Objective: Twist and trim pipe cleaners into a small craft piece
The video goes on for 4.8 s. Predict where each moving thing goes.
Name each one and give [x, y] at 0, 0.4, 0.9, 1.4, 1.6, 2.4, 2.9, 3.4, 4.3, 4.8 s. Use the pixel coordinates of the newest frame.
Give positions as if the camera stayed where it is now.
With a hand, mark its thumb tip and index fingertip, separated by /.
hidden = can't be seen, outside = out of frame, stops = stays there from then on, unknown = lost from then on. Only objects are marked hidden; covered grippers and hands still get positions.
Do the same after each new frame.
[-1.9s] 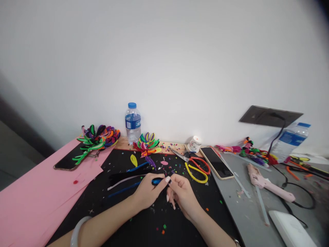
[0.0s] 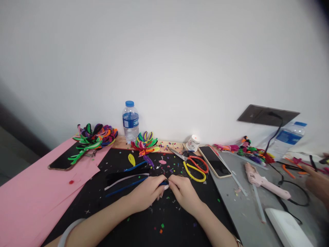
small blue and black pipe cleaner piece: [164, 183] [165, 183] [166, 184] [167, 183] [158, 195] [168, 182] [168, 183] [162, 178] [154, 168] [156, 168]
red and yellow handled scissors: [191, 165] [191, 165] [191, 165] [191, 165] [191, 165] [191, 165] [191, 165] [189, 162] [178, 174] [174, 180]
left hand: [167, 185]/[164, 193] [164, 186]/[163, 198] [163, 187]/[160, 193] [167, 182]/[164, 198] [168, 184]/[166, 198] [167, 184]/[166, 197] [165, 187]/[162, 194] [163, 174]/[165, 182] [154, 163]/[157, 169] [157, 166]/[158, 177]
right hand: [170, 181]/[171, 191] [168, 181]/[172, 191] [170, 181]/[176, 189] [170, 179]/[172, 190] [170, 182]/[172, 192] [172, 174]/[174, 189] [169, 180]/[174, 189] [195, 167]/[193, 161] [176, 181]/[180, 177] [173, 185]/[178, 183]

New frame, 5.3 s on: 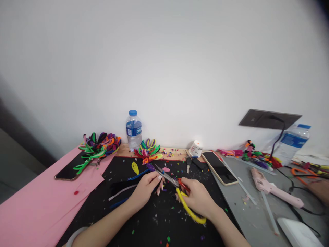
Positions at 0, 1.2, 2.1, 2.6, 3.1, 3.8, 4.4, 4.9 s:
small blue and black pipe cleaner piece: [161, 176] [145, 229] [151, 192] [152, 178] [150, 173] [155, 171] [156, 173] [154, 175]
red and yellow handled scissors: [180, 188] [172, 219] [182, 187] [187, 182] [181, 188] [178, 192] stops
left hand: [163, 175]/[163, 184] [145, 227]/[136, 238] [157, 187]/[154, 196] [157, 168]/[160, 171] [157, 171]/[158, 172] [156, 174]/[160, 174] [157, 175]/[161, 173] [158, 172]/[160, 177]
right hand: [179, 195]/[186, 194] [177, 226]/[174, 213] [182, 195]/[183, 185] [183, 184]/[192, 189] [178, 193]/[188, 197] [176, 197]/[185, 201] stops

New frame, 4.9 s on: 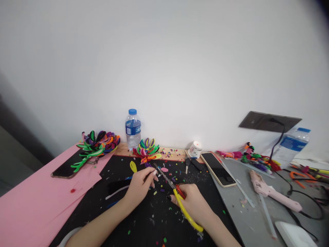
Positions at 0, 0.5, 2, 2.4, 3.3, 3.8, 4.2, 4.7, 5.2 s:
small blue and black pipe cleaner piece: [152, 174] [149, 183] [151, 176] [152, 175] [155, 176] [157, 176] [160, 184] [168, 187] [173, 196]
red and yellow handled scissors: [176, 191] [179, 191] [184, 181] [180, 189] [178, 188] [186, 177] [188, 174] [190, 176] [190, 176]
left hand: [156, 172]/[158, 177] [157, 176]/[153, 181] [156, 168]/[156, 173] [157, 169]/[156, 173] [159, 174]/[157, 181] [159, 173]/[159, 177] [162, 177]/[163, 176] [167, 185]/[164, 182] [165, 186]/[167, 191]
right hand: [173, 196]/[185, 201] [175, 201]/[187, 198] [182, 186]/[186, 186] [178, 195]/[186, 196] [176, 193]/[184, 194] [188, 181]/[192, 186] [190, 174]/[190, 171] [174, 189]/[177, 197] [173, 185]/[171, 201]

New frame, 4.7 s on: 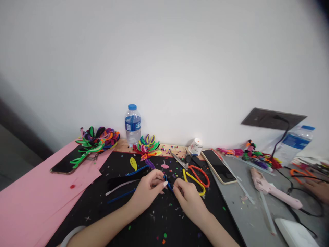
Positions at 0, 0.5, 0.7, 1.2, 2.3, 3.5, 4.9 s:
small blue and black pipe cleaner piece: [169, 184] [173, 193] [172, 192] [177, 202] [167, 195] [172, 192] [173, 187]
left hand: [167, 182]/[165, 179] [165, 183]/[167, 188] [166, 185]/[167, 190] [170, 190]/[166, 198] [169, 189]/[165, 193] [166, 180]/[160, 192] [168, 184]/[166, 193]
right hand: [174, 186]/[178, 194] [174, 182]/[172, 198] [172, 185]/[172, 197] [170, 190]/[170, 200] [172, 195]/[171, 201] [171, 192]/[170, 196] [171, 188]/[173, 193]

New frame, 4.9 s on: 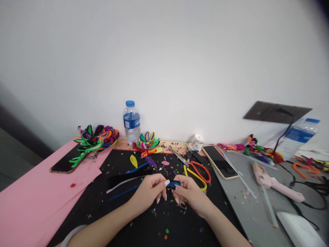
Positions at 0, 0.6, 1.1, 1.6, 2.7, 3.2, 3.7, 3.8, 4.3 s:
small blue and black pipe cleaner piece: [174, 184] [172, 184] [173, 186] [172, 187] [173, 195] [175, 188] [176, 185] [177, 188] [177, 188]
left hand: [169, 181]/[167, 190] [168, 181]/[165, 190] [169, 182]/[165, 191] [170, 183]/[166, 191] [173, 189]/[169, 196] [172, 189]/[171, 192] [175, 194]/[171, 197] [176, 196]/[171, 199] [177, 197]/[171, 198]
right hand: [172, 185]/[175, 190] [172, 186]/[175, 190] [173, 188]/[177, 191] [174, 184]/[177, 190] [173, 195]/[177, 197] [176, 179]/[177, 184] [173, 187]/[176, 188] [171, 190]/[177, 198] [174, 184]/[175, 193]

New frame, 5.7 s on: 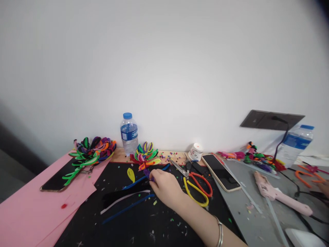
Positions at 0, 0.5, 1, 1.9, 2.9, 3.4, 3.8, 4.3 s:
black pipe cleaner: [126, 191] [126, 190] [139, 177] [165, 174] [163, 178] [160, 196] [160, 196] [170, 203]
blue pipe cleaner: [128, 208] [128, 208] [128, 208] [138, 203] [149, 198] [159, 211] [172, 198] [170, 194]
right hand: [153, 182]/[152, 180] [147, 186]/[145, 188] [158, 178]/[153, 179] [181, 186]/[175, 184] [176, 187]/[168, 177] [160, 205]/[161, 210] [161, 200]/[153, 197] [176, 184]/[175, 187]

